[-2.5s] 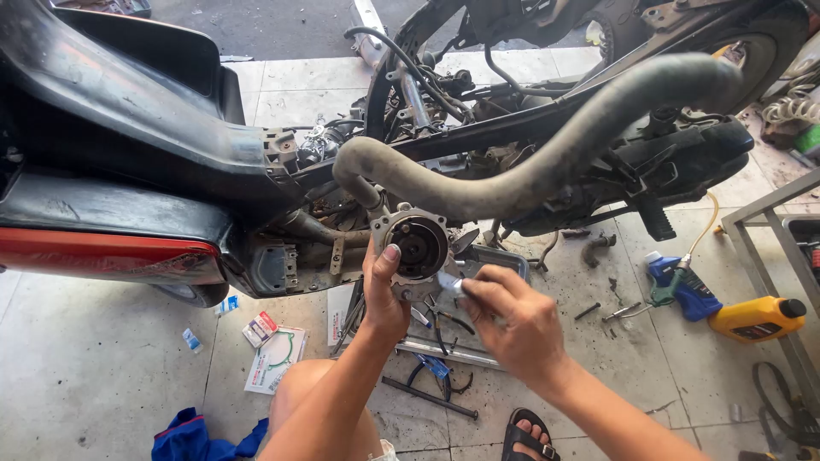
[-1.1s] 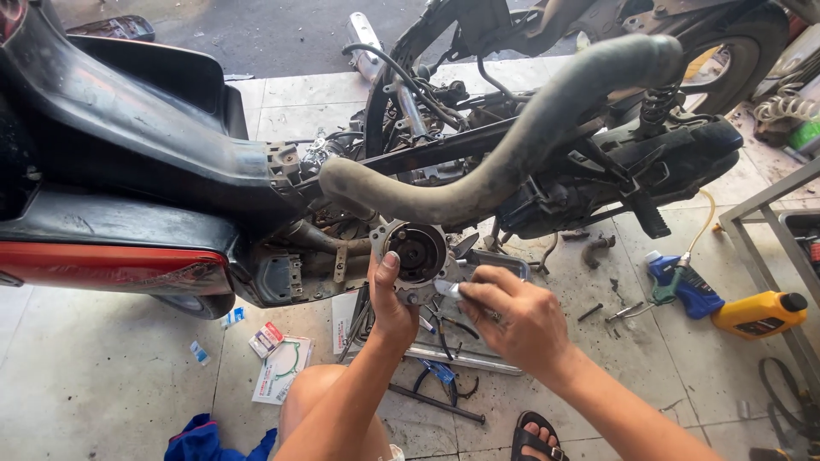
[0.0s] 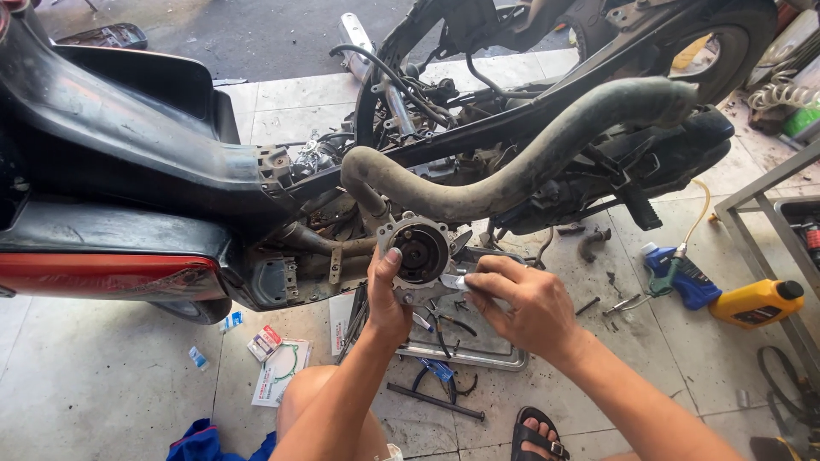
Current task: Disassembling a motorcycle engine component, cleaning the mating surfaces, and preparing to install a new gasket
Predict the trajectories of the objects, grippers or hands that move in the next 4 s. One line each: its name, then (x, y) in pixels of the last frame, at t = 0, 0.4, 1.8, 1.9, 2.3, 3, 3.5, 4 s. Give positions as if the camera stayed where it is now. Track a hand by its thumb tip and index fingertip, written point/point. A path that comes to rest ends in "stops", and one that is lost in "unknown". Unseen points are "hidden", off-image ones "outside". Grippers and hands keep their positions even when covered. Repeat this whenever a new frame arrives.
red utility knife: (471, 286) (477, 279) (483, 283) (480, 278) (520, 295) (493, 280) (491, 265) (496, 268)
right hand: (472, 288)/(469, 283) (476, 283)/(475, 275) (463, 273)/(458, 262) (464, 276)/(459, 260) (519, 310)/(524, 278) (487, 286)/(478, 278) (489, 272)/(483, 261) (494, 281)/(489, 265)

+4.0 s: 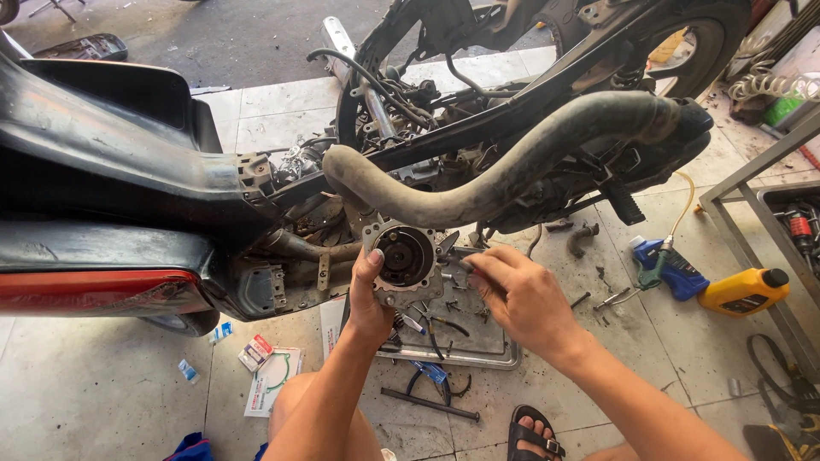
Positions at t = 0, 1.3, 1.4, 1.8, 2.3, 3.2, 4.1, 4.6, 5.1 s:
metal water pump housing with rubber hose: (402, 257) (400, 256) (399, 255) (398, 255) (397, 259) (416, 272) (427, 279) (439, 284) (449, 284)
red utility knife: (474, 265) (463, 283) (462, 285) (456, 291) (455, 295) (494, 259) (503, 263) (506, 264) (510, 264)
left hand: (373, 257)/(390, 232) (374, 257)/(383, 225) (372, 256)/(380, 225) (374, 258)/(382, 228) (367, 261)/(377, 230) (397, 272)/(419, 237) (410, 278)/(430, 246) (424, 281)/(442, 253) (407, 250)/(446, 250)
right hand: (472, 277)/(467, 262) (456, 289)/(454, 279) (450, 292)/(450, 284) (448, 299)/(447, 290) (448, 300)/(446, 296) (495, 266)/(489, 252) (503, 271)/(498, 257) (509, 279)/(494, 274) (514, 270)/(531, 273)

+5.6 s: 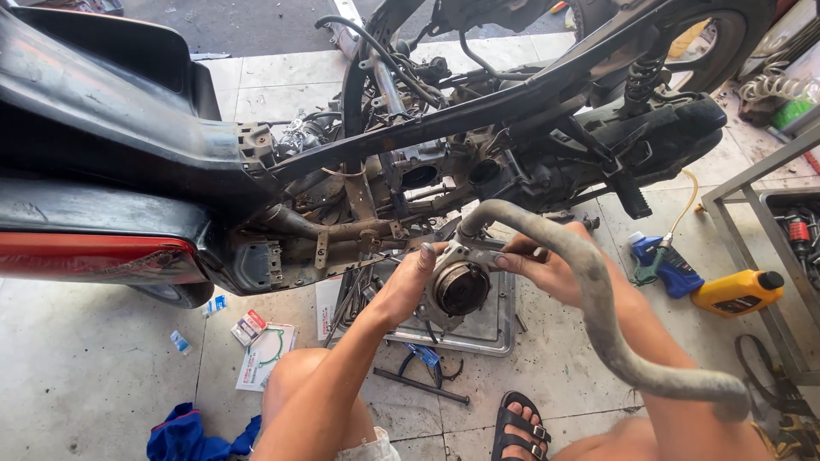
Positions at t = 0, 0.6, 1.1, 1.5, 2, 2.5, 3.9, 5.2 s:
metal water pump housing with rubber hose: (459, 282) (466, 288) (465, 293) (466, 292) (438, 249) (379, 219) (346, 218) (346, 224)
red utility knife: (502, 261) (497, 263) (494, 264) (487, 261) (503, 240) (425, 274) (393, 289) (391, 285)
left hand: (429, 241)/(465, 247) (430, 246)/(466, 254) (434, 247)/(473, 258) (434, 245)/(472, 257) (401, 234)/(426, 226) (327, 233)/(364, 201) (304, 230)/(310, 228) (298, 242)/(308, 226)
right hand: (490, 258)/(494, 253) (485, 267)/(497, 259) (494, 269)/(504, 265) (483, 261)/(488, 261) (502, 247)/(500, 244) (433, 299)/(422, 254) (394, 303)/(384, 270) (394, 296)/(386, 268)

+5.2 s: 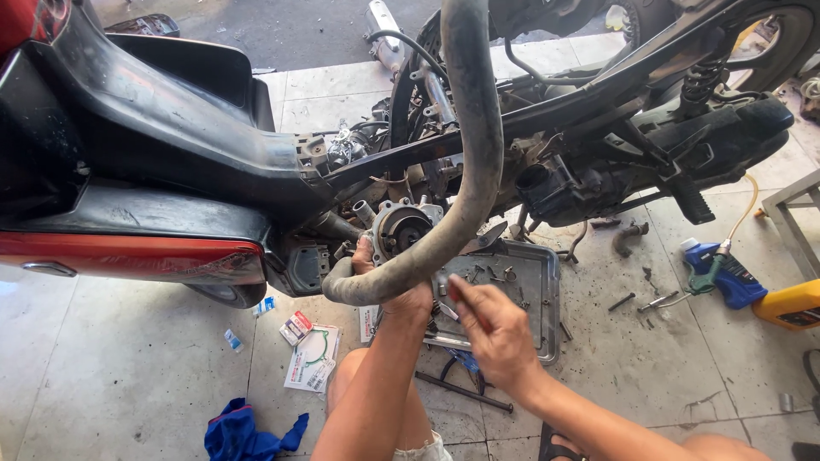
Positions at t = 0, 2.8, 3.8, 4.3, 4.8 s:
metal water pump housing with rubber hose: (405, 234) (433, 291) (448, 329) (471, 338) (456, 352)
red utility knife: (454, 295) hidden hidden (436, 420) (436, 420)
left hand: (361, 251)/(368, 236) (370, 291)/(391, 260) (424, 382)/(451, 372) (428, 295)/(455, 286) (415, 314)/(422, 313)

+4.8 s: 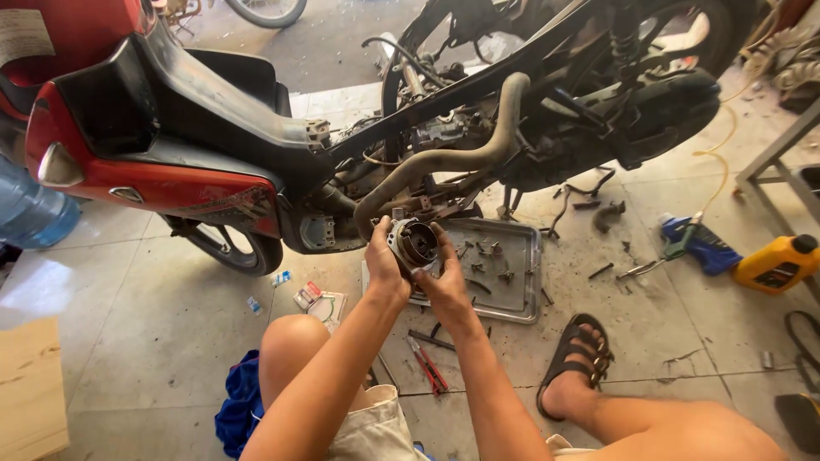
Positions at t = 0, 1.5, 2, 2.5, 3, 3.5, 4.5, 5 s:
metal water pump housing with rubber hose: (413, 243) (389, 237) (394, 252) (390, 248) (406, 253) (451, 286) stops
plastic packet with green gasket: (327, 309) (327, 309) (327, 309) (327, 309) (327, 309) (327, 309) (323, 322) (311, 324)
right hand: (418, 276)/(436, 223) (406, 260)/(393, 222) (405, 273)/(401, 242) (415, 267)/(385, 228) (397, 278)/(417, 237) (444, 304)/(462, 270) (466, 283)/(480, 268) (413, 243)/(411, 236)

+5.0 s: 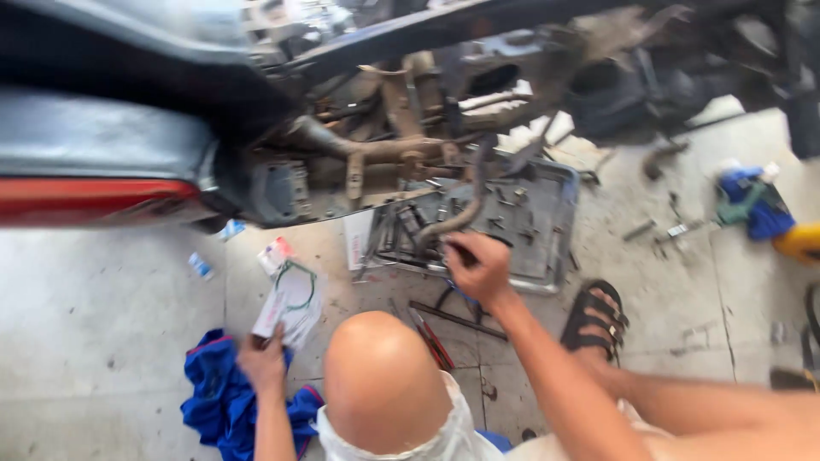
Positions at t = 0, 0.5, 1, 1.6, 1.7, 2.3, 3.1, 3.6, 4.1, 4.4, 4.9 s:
plastic packet with green gasket: (290, 302) (323, 237) (371, 145) (472, 204) (481, 201) (478, 193) (529, 215) (483, 192) (420, 199) (419, 213) (419, 225)

